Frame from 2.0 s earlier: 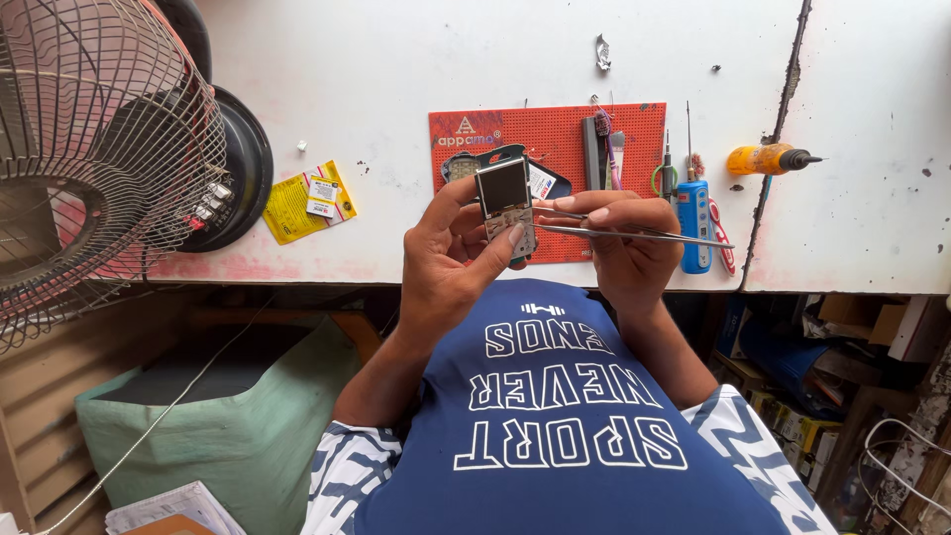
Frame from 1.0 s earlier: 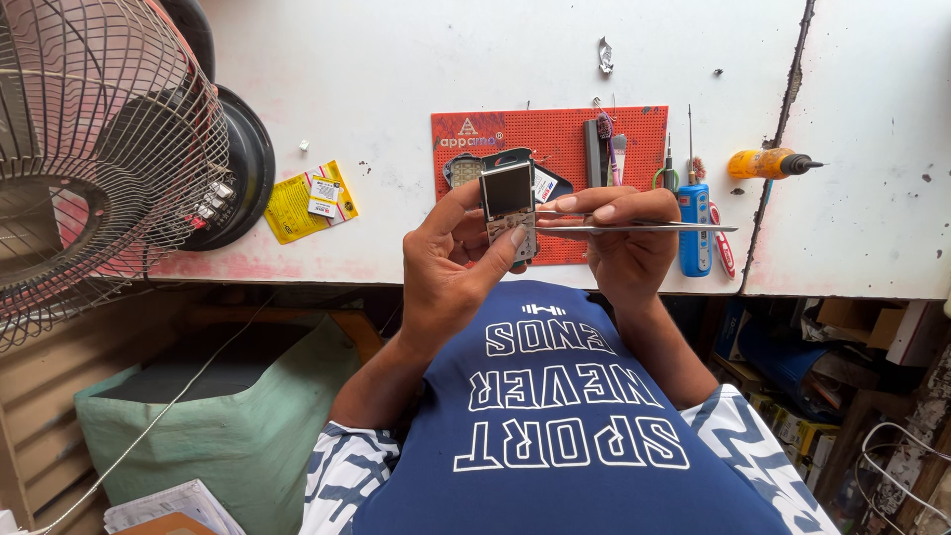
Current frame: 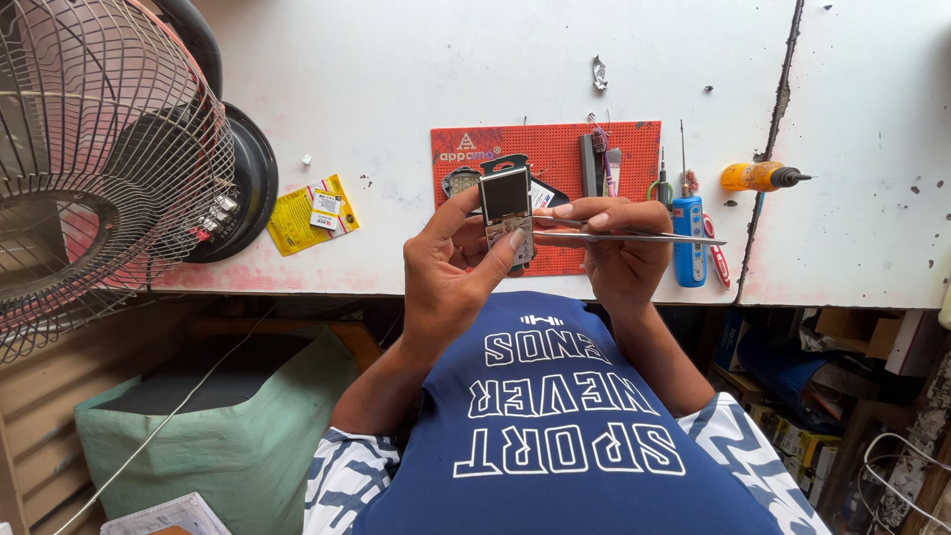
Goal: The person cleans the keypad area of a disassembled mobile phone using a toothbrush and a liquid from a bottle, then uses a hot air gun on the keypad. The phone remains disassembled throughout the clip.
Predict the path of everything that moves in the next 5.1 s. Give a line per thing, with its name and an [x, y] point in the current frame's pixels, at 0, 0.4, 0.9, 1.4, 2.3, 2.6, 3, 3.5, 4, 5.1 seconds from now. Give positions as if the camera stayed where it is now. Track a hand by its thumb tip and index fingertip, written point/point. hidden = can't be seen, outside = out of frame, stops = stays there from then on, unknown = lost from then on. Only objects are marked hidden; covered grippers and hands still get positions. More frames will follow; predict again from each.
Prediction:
phone circuit board with screen: [508, 215] [510, 217] [507, 217] [511, 218] [491, 225] [572, 233] [716, 295] [839, 353] [841, 364] [913, 345]
metal tweezers: [629, 238] [630, 238] [622, 235] [625, 226] [694, 178] stops
left hand: [517, 238]/[505, 183] [518, 238]/[506, 184] [516, 239]/[506, 186] [519, 241]/[509, 186] [503, 238]/[492, 196] [576, 251]/[576, 213] [723, 313]/[724, 274] [847, 368]/[842, 335] [845, 380]/[844, 347] [925, 365]/[915, 329]
right hand: [599, 233]/[602, 218] [593, 231]/[601, 219] [588, 228]/[595, 216] [597, 226]/[599, 211] [614, 244]/[614, 229] [617, 304]/[622, 290] [797, 374]/[798, 365] outside unknown

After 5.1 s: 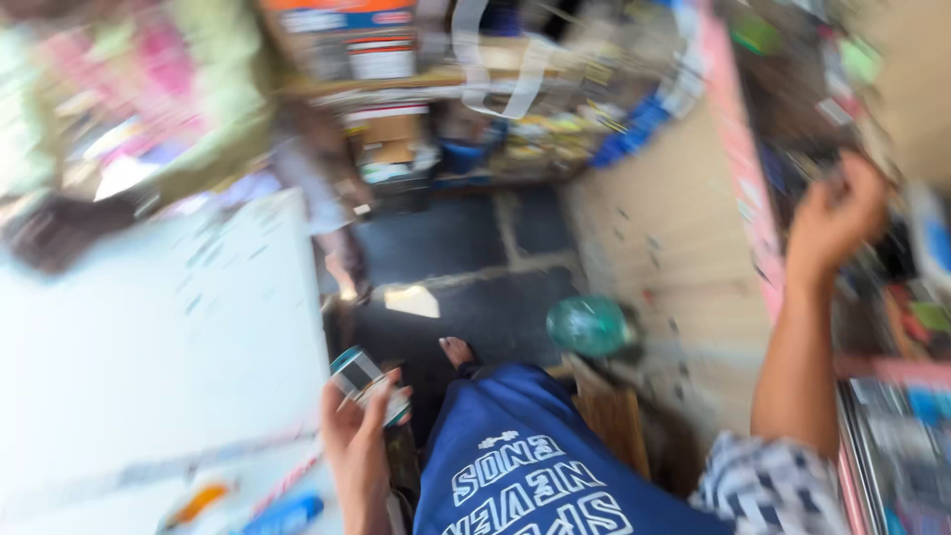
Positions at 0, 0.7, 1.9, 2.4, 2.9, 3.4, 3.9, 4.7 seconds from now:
phone circuit board with screen: [369, 386] outside outside outside outside outside outside outside
left hand: [382, 387]/[365, 365] outside outside outside outside outside outside outside
right hand: [821, 199]/[829, 174] [283, 461]/[272, 454] outside outside outside outside outside [118, 532]/outside

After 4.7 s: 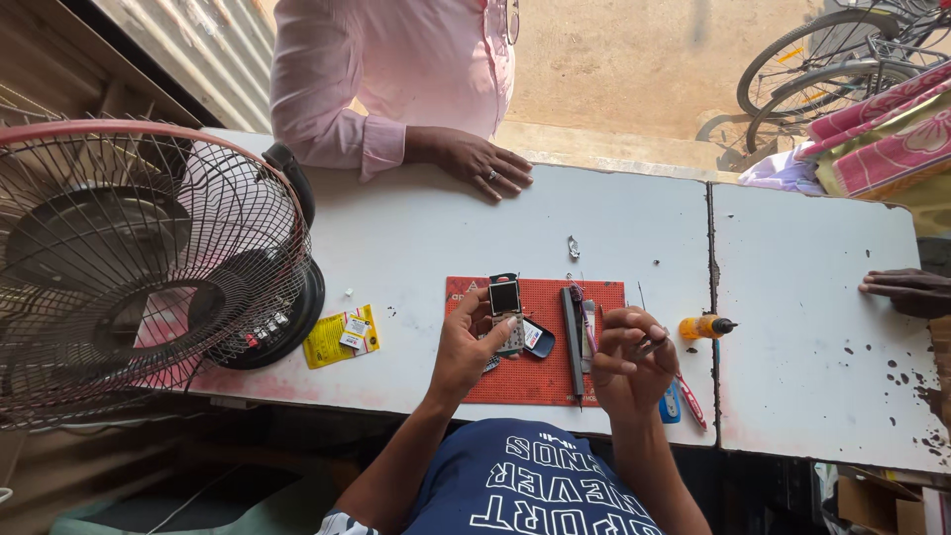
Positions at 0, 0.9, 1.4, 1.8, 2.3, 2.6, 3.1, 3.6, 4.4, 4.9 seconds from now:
phone circuit board with screen: [507, 314] [532, 320] [548, 317] stops
tiny component with wire leads: [648, 342] [559, 329] stops
left hand: [514, 322]/[510, 294] [539, 328]/[534, 300] [553, 331]/[550, 300] stops
right hand: [666, 339]/[662, 339] [573, 335]/[571, 324] [580, 332]/[584, 323] [578, 334]/[584, 324] [574, 333]/[583, 322] [572, 334]/[581, 323] [576, 335]/[579, 324] [574, 336]/[577, 323] [569, 335]/[575, 323] [564, 335]/[573, 324]

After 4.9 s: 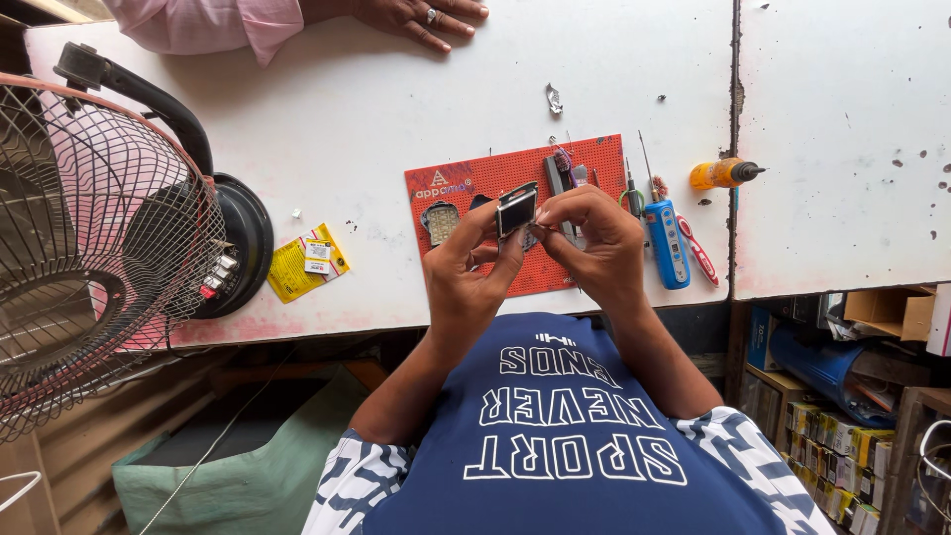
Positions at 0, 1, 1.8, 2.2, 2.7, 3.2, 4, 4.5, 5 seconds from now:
phone circuit board with screen: [517, 217] [503, 219] [502, 223] [500, 223] [498, 222] [494, 211] [497, 212] stops
tiny component with wire leads: [536, 223] [545, 219] [532, 218] [529, 219] [525, 216] [520, 205] [526, 210] stops
left hand: [521, 234]/[514, 199] [510, 235]/[496, 195] [509, 238]/[498, 197] [506, 239]/[498, 201] [503, 238]/[492, 197] [499, 227]/[488, 185] [504, 226]/[493, 190] stops
right hand: [537, 233]/[545, 219] [552, 226]/[553, 211] [542, 227]/[539, 210] [539, 232]/[534, 215] [537, 226]/[532, 210] stops

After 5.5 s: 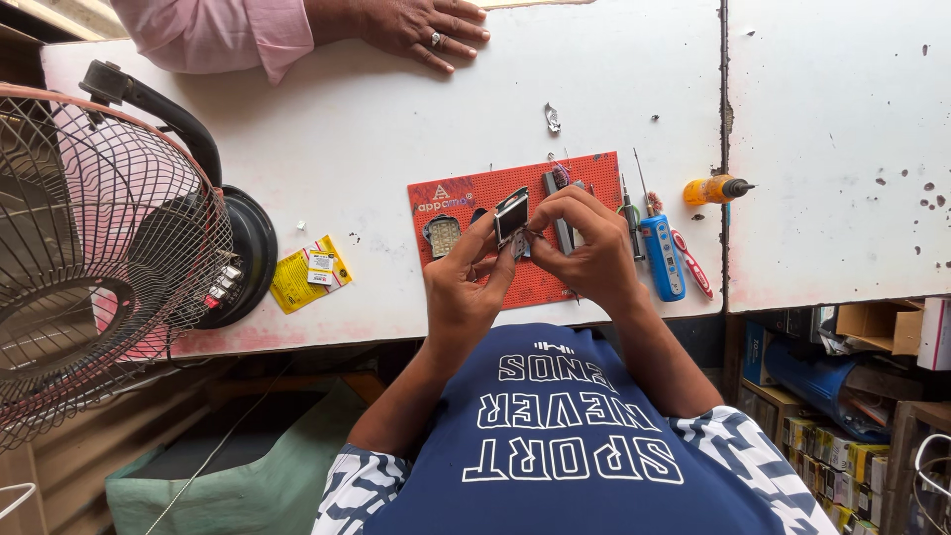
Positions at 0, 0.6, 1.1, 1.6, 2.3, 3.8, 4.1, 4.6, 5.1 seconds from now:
phone circuit board with screen: [513, 223] [511, 218] [508, 218] [492, 220] [472, 222] [505, 233] [506, 235] [509, 226] [505, 222]
tiny component with wire leads: [528, 230] [521, 230] [515, 234] hidden hidden [506, 250] hidden hidden hidden
left hand: [513, 247]/[503, 204] [509, 242]/[493, 202] [507, 241]/[493, 206] [497, 243]/[500, 231] [478, 250]/[475, 235] [496, 254]/[469, 223] [493, 259]/[479, 234] [493, 252]/[481, 234] [492, 244]/[488, 237]
right hand: [529, 237]/[535, 224] [526, 237]/[533, 225] [525, 239]/[532, 232] [535, 238]/[541, 222] [538, 238]/[538, 210] [516, 255]/[519, 247] [516, 258]/[520, 252] [520, 251]/[526, 240] [524, 240]/[531, 228]

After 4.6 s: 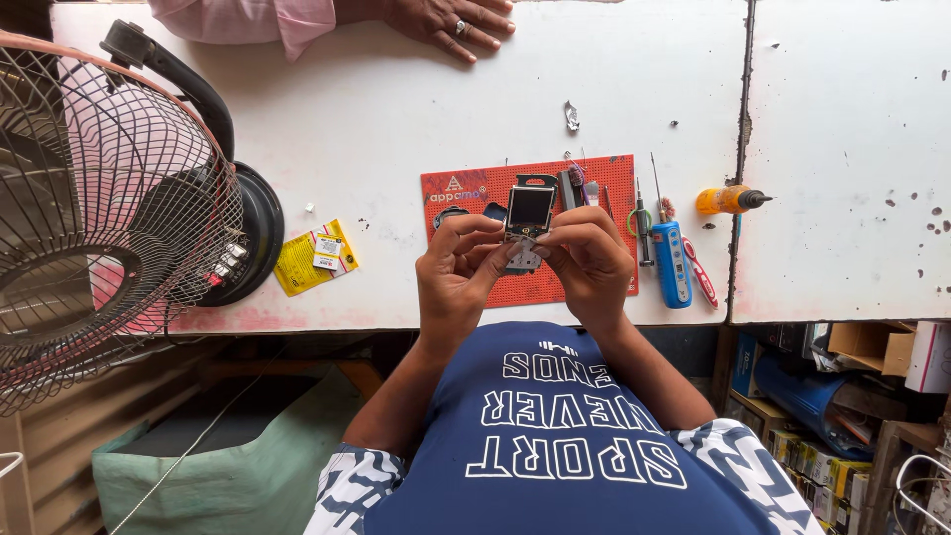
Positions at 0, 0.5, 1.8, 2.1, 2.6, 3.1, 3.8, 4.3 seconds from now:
phone circuit board with screen: [528, 224] [523, 220] [517, 206] [515, 198] [517, 191] [521, 187] [525, 181] [522, 179]
left hand: [510, 250]/[500, 230] [508, 241]/[506, 234] [497, 212]/[490, 213] [498, 209]/[492, 210] [501, 207]/[484, 201] [509, 205]/[491, 207] [522, 216]/[503, 220] [517, 214]/[495, 214]
right hand: [536, 250]/[544, 240] [540, 240]/[549, 228] [517, 217]/[546, 183] [520, 226]/[545, 182] [522, 221]/[544, 171] [524, 210]/[546, 166] [529, 207]/[555, 164] [534, 211]/[539, 198]

